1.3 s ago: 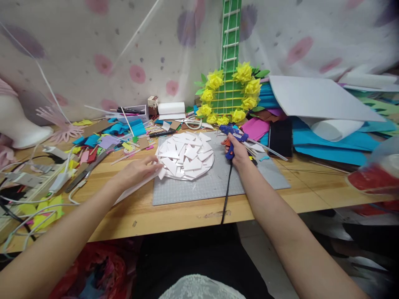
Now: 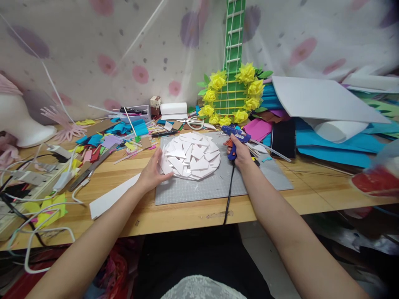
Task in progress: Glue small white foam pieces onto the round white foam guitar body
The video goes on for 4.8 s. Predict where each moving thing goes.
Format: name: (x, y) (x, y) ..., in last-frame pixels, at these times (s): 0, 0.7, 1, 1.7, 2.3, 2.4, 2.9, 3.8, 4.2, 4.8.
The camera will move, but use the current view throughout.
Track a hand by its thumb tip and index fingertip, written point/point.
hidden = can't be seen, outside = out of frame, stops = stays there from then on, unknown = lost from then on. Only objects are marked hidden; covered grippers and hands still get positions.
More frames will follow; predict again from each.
round white foam guitar body: (191, 156) (196, 156) (198, 155) stops
long white foam strip: (115, 194) (123, 188) (124, 184) (125, 184) (116, 186) (119, 184) stops
left hand: (173, 174)/(160, 146) (180, 171)/(167, 144) (181, 173)/(172, 145) (183, 174)/(176, 145) stops

